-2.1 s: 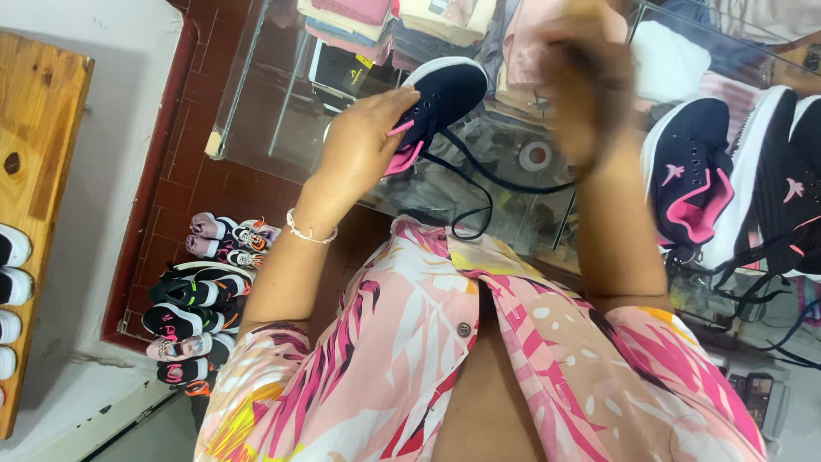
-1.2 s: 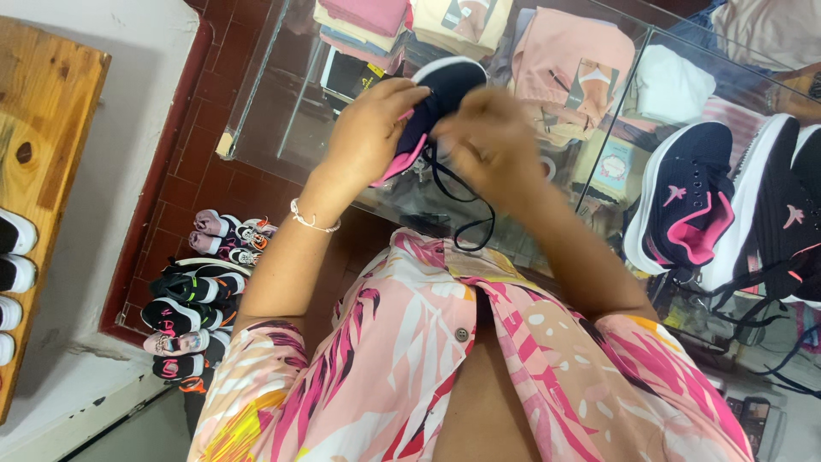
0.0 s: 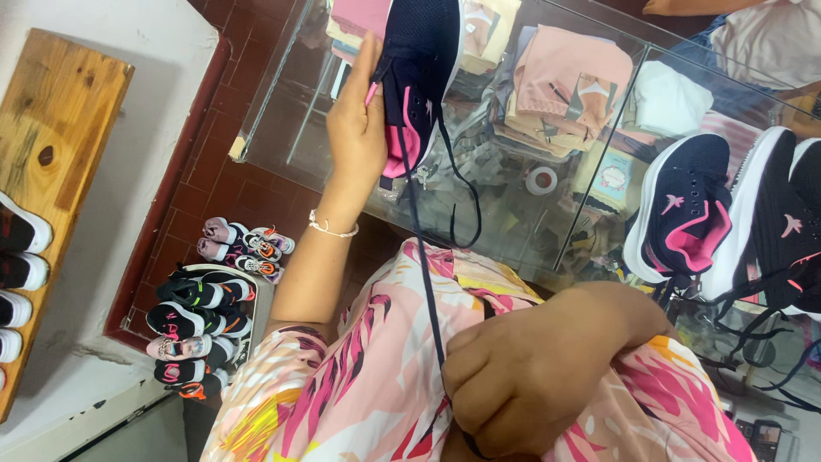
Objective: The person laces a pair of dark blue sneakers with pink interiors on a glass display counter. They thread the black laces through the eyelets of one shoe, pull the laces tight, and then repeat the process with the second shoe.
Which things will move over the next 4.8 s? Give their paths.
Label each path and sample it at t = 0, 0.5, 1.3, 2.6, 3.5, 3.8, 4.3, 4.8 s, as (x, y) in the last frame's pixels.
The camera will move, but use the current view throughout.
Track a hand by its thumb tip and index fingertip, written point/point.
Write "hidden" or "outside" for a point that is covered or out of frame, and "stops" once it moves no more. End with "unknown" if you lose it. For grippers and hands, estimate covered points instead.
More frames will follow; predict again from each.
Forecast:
navy sneaker with pink lining: (414, 83) (421, 79) (408, 131) (410, 129) (424, 151) (426, 148) (435, 147) (439, 155)
dark shoelace: (421, 244) (449, 182) (521, 143) (462, 132) (290, 89) (333, 110) (406, 117) (430, 194)
left hand: (373, 90)/(372, 42) (375, 109)/(404, 69) (374, 117)/(405, 96) (405, 111)/(414, 110) (111, 24)/(111, 34) (230, 73)/(210, 43) (400, 117)/(406, 114) (410, 152)/(433, 113)
right hand: (511, 457)/(497, 435) (431, 113)/(441, 114) (739, 236)/(748, 246) (533, 167)/(519, 164) (463, 115)/(450, 74) (465, 108)/(457, 73) (472, 110)/(463, 75) (426, 219)/(450, 213)

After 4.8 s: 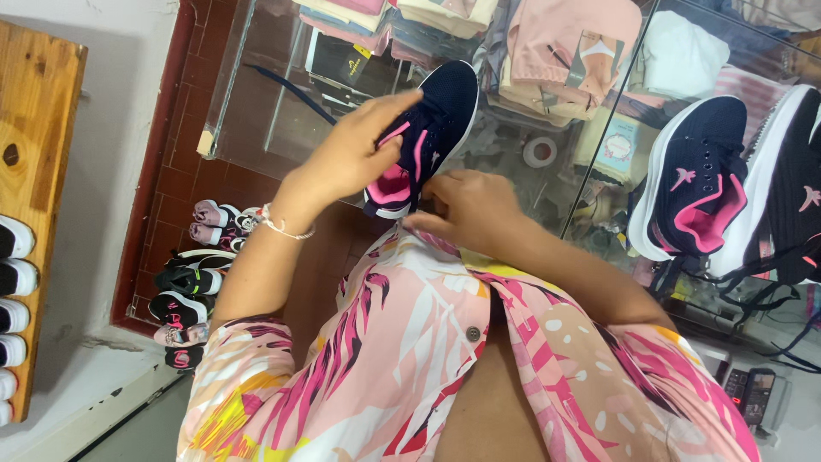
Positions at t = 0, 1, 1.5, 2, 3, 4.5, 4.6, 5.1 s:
dark shoelace: (417, 180) (487, 174) (533, 123) (482, 122) (504, 169) (460, 135) (466, 137) (486, 153)
left hand: (392, 138)/(413, 91) (404, 142)/(420, 137) (417, 143)/(429, 142) (420, 142)/(436, 139) (417, 136)/(426, 144) (426, 138)/(440, 131) (426, 138)/(437, 134) (421, 140)/(430, 135)
right hand: (415, 209)/(440, 198) (581, 251)/(563, 262) (596, 150)/(614, 141) (464, 131)/(466, 130) (565, 194)/(550, 185) (454, 145)/(439, 134) (460, 148)/(450, 133) (522, 177)/(512, 132)

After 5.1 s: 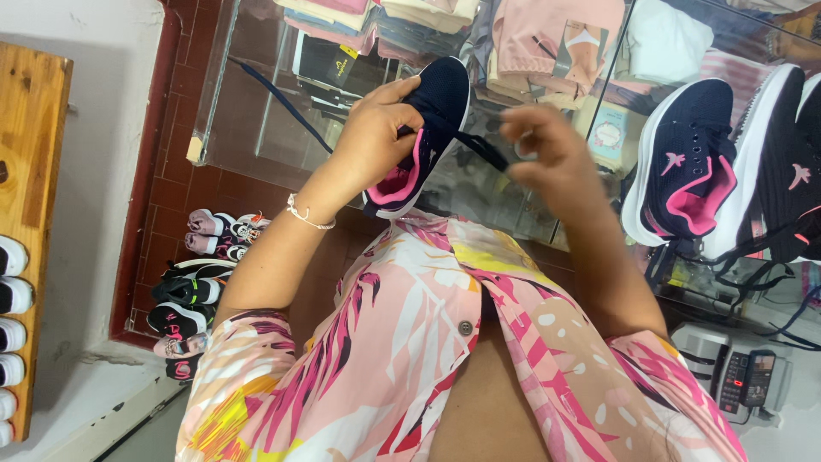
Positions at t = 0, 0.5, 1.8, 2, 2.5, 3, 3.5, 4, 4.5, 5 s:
navy sneaker with pink lining: (421, 133) (431, 156) (439, 143) (447, 146) (458, 142) (460, 144) (447, 151) (448, 151) (436, 151) (442, 133)
dark shoelace: (475, 145) (487, 179) (381, 108) (400, 107) (482, 158) (548, 198) (482, 175) (482, 178) (486, 193) (487, 147)
left hand: (411, 136)/(419, 131) (399, 126)/(399, 130) (423, 141)/(423, 127) (426, 142)/(422, 131) (417, 151)/(425, 137) (421, 152)/(427, 142) (427, 155)/(428, 144) (424, 155)/(430, 138) (408, 130)/(454, 85) (399, 121)/(432, 69)
right hand: (512, 168)/(500, 123) (454, 90)/(449, 55) (457, 138)/(473, 134) (471, 123)/(472, 105) unknown

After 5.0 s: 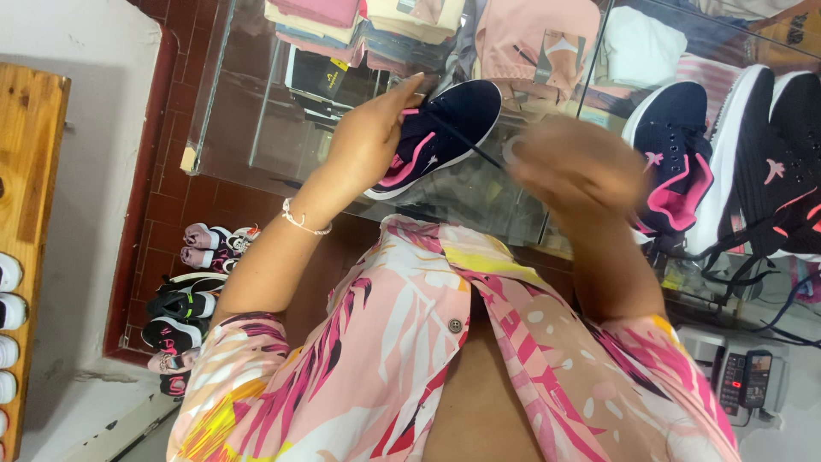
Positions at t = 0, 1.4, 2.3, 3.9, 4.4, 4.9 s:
dark shoelace: (468, 144) (442, 167) (481, 168) hidden hidden hidden
left hand: (389, 127)/(419, 77) (409, 125)/(428, 109) (407, 124)/(427, 102) (424, 195)/(448, 175) (389, 150)/(409, 123) (387, 161)/(405, 132)
right hand: (522, 177)/(514, 186) (446, 173)/(433, 176) (541, 239)/(525, 237) unknown

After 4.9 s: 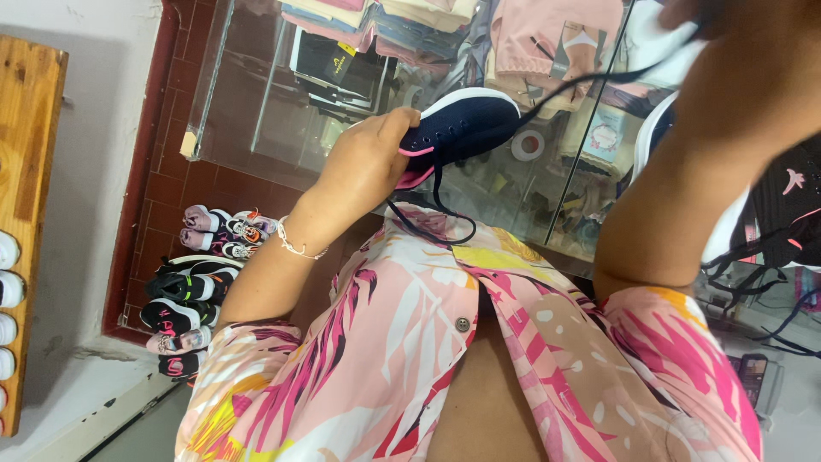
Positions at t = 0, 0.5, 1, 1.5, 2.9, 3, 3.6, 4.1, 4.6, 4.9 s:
navy sneaker with pink lining: (443, 133) (447, 132) (433, 138) (433, 136) (459, 80) (457, 79) (440, 89) (428, 108) stops
dark shoelace: hidden (575, 96) (467, 176) (448, 184) (449, 169) (454, 161) (482, 133) (478, 132) (475, 95) (464, 100)
left hand: (396, 149)/(415, 119) (395, 150)/(415, 123) (410, 159)/(420, 135) (413, 136)/(433, 117) (393, 89)/(426, 65) (394, 90)/(428, 68) (391, 99)/(421, 94) (400, 94)/(424, 100) (419, 111)/(435, 101) (417, 112)/(427, 112)

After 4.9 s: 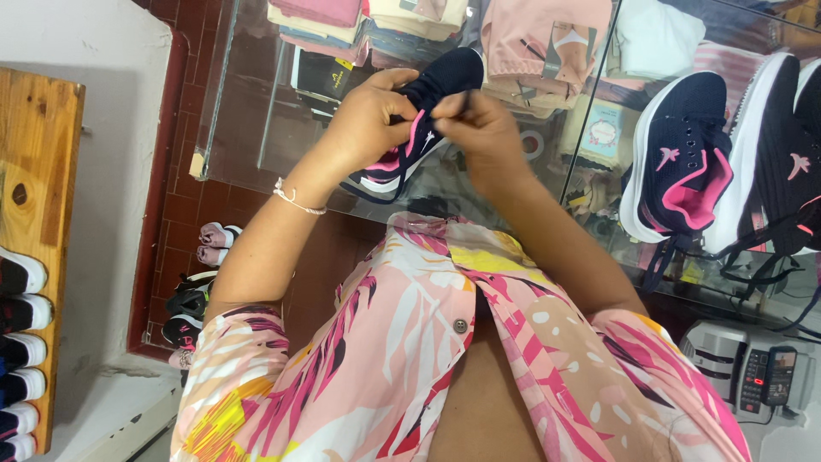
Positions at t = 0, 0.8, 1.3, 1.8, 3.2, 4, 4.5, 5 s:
navy sneaker with pink lining: (416, 122) (414, 124) (416, 125) (425, 127) (426, 126) (426, 125) (428, 124) (431, 136)
dark shoelace: (452, 113) (345, 73) (339, 113) (447, 163) (495, 84) (491, 78) (481, 88) (444, 161)
left hand: (410, 127)/(419, 126) (272, 35)/(272, 44) (271, 81)/(252, 54) (399, 125)/(407, 106) (386, 137)/(420, 130) (390, 141)/(422, 132) (418, 142)/(426, 141) (402, 146)/(399, 149)
right hand: (447, 122)/(457, 110) (408, 204)/(414, 173) (430, 183)/(413, 160) (464, 179)/(462, 140) (479, 140)/(479, 130) (470, 132)/(465, 123) (450, 139)/(451, 129) (484, 104)/(479, 63)

